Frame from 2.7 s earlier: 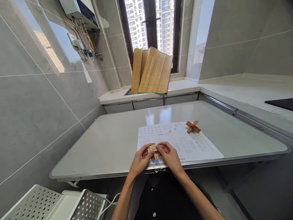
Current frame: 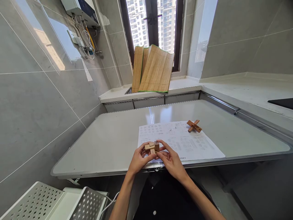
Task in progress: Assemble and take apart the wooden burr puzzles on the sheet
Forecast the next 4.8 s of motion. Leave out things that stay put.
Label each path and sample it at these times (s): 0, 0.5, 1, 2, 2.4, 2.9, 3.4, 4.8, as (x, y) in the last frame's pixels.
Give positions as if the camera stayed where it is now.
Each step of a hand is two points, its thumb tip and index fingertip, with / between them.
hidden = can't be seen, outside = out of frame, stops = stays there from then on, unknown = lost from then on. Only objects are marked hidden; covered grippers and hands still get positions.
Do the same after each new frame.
light wooden block burr puzzle: (152, 148) (153, 148) (152, 151) (153, 154) (153, 151) (152, 151) (153, 151) (193, 136)
left hand: (156, 155)/(153, 144) (157, 156)/(154, 143) (149, 145)/(152, 148) (151, 147)/(153, 148) (159, 161)/(155, 145) (159, 158)/(154, 145) (161, 161)/(157, 145) (160, 158)/(159, 148)
right hand: (158, 152)/(157, 140) (158, 153)/(157, 142) (157, 156)/(153, 147) (156, 155)/(154, 149) (159, 153)/(157, 145) (160, 154)/(157, 148) (160, 154)/(155, 148) (197, 133)/(198, 137)

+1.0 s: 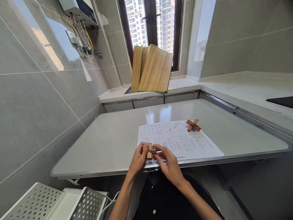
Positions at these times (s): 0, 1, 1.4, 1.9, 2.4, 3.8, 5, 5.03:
light wooden block burr puzzle: (151, 150) (153, 153) (152, 151) (151, 151) (152, 151) (192, 135) (195, 131) (195, 131)
left hand: (149, 145)/(151, 147) (150, 147)/(153, 148) (159, 160)/(155, 145) (158, 158)/(154, 145) (161, 160)/(156, 145) (160, 157)/(159, 148) (156, 151)/(157, 149) (156, 151)/(157, 148)
right hand: (157, 156)/(153, 147) (155, 155)/(154, 149) (158, 152)/(156, 145) (159, 154)/(156, 147) (160, 154)/(154, 147) (196, 133)/(197, 136) (179, 142)/(183, 146) (179, 141)/(183, 146)

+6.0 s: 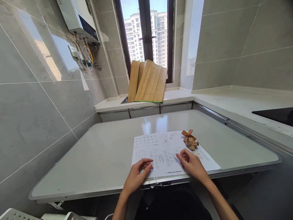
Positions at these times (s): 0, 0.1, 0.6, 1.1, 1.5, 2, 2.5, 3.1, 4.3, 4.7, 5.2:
brown wooden cross puzzle: (188, 134) (188, 134) (188, 134) (188, 134) (188, 134) (188, 134) (188, 134) (188, 134) (185, 134) (184, 132) (158, 150)
left hand: (152, 165)/(153, 163) (152, 166)/(153, 163) (152, 165)/(153, 163) (152, 165)/(153, 163) (152, 165)/(154, 162) (153, 166)/(154, 162) (152, 166)/(154, 163) (152, 166)/(153, 163) (150, 166)/(152, 163) (150, 167)/(152, 164) (148, 163)/(147, 155)
right hand: (176, 154)/(181, 160) (176, 154)/(181, 160) (177, 154)/(181, 160) (177, 154)/(182, 160) (177, 154)/(182, 161) (177, 155)/(182, 160) (177, 155)/(182, 161) (176, 155)/(182, 161) (187, 134)/(190, 138) (189, 135)/(188, 137) (163, 145)/(162, 146)

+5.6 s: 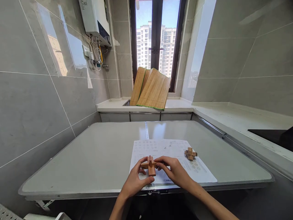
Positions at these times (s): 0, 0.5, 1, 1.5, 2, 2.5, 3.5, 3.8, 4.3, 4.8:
left hand: (153, 178)/(149, 157) (153, 181)/(149, 159) (154, 180)/(148, 159) (154, 181)/(148, 159) (155, 184)/(151, 160) (154, 180)/(148, 158) (155, 178)/(149, 156) (155, 178)/(150, 155) (153, 173)/(148, 157) (155, 175)/(146, 154)
right hand: (158, 164)/(153, 164) (156, 170)/(153, 166) (154, 171)/(151, 171) (161, 160)/(157, 169) (158, 164)/(161, 173) (154, 173)/(155, 171) (155, 171)/(154, 175) (155, 172)/(154, 174) (155, 169)/(154, 170) (154, 171)/(153, 173)

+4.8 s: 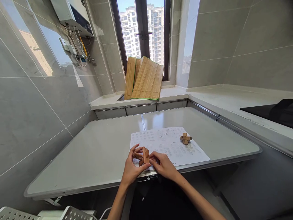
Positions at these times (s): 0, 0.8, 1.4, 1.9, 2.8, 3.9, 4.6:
flat brown notched wooden slat: hidden (132, 131) (136, 139) stops
flat brown slotted wooden slat: hidden (148, 151) (151, 148) (151, 147) (151, 148) (148, 148) (143, 144)
flat brown notched wooden slat: hidden (146, 149) (150, 147) (150, 146) (153, 150) (152, 150) (150, 149)
left hand: (150, 164)/(140, 145) (137, 134)/(127, 127) (141, 143)/(134, 134) (140, 143)/(134, 135) (143, 138)/(148, 140) (142, 138)/(151, 142) (142, 139)/(145, 139)
right hand: (149, 160)/(149, 162) (152, 153)/(152, 156) stops

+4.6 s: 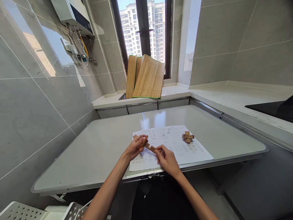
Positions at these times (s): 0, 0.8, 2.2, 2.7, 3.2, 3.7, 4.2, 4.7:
flat brown slotted wooden slat: (144, 142) (133, 136) (132, 138) (132, 139) (132, 139) (132, 139) (132, 139) hidden
flat brown notched wooden slat: (152, 148) (150, 146) (150, 147) (151, 147) (149, 147) (147, 147) (147, 146) (143, 140)
left hand: (143, 138)/(147, 137) (133, 131)/(133, 130) (137, 140)/(138, 134) (145, 138)/(149, 141) unknown

